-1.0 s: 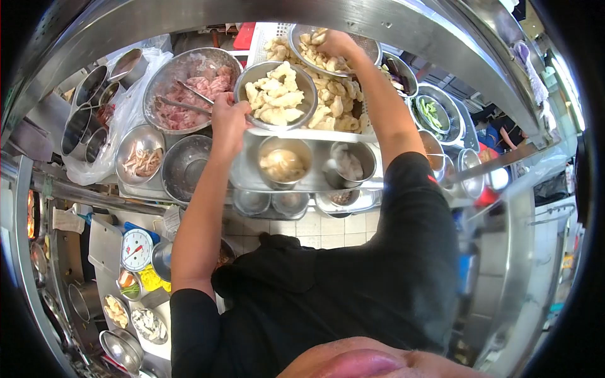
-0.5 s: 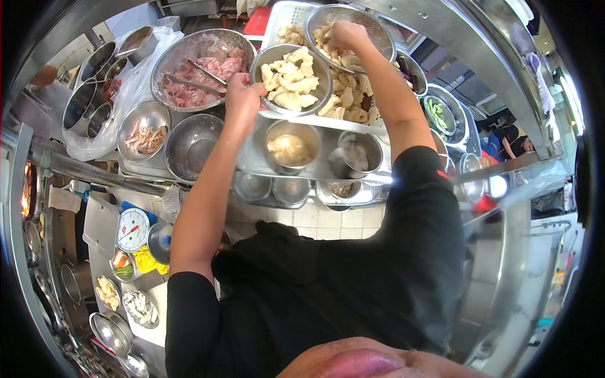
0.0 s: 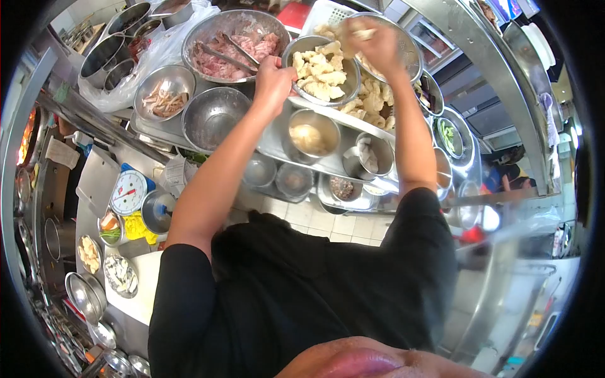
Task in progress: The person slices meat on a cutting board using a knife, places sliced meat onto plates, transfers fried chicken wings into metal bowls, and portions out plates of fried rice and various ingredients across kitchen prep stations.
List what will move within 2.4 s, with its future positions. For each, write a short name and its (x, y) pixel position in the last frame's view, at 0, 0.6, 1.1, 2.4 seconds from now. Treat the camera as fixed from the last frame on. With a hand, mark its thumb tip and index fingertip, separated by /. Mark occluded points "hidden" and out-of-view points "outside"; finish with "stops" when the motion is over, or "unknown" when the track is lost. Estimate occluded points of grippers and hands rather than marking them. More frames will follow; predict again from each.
metal bowl of fried chicken pieces: (320, 71) (259, 102) (127, 252) (86, 302)
handful of fried chicken pieces: (363, 34) (336, 30) hidden hidden
left hand: (296, 73)/(290, 67) (222, 117)/(218, 106) (123, 274)/(114, 272) (100, 308)/(97, 311)
right hand: (348, 38)/(351, 30) (316, 34)/(321, 27) (368, 44)/(375, 32) (191, 146)/(186, 127)

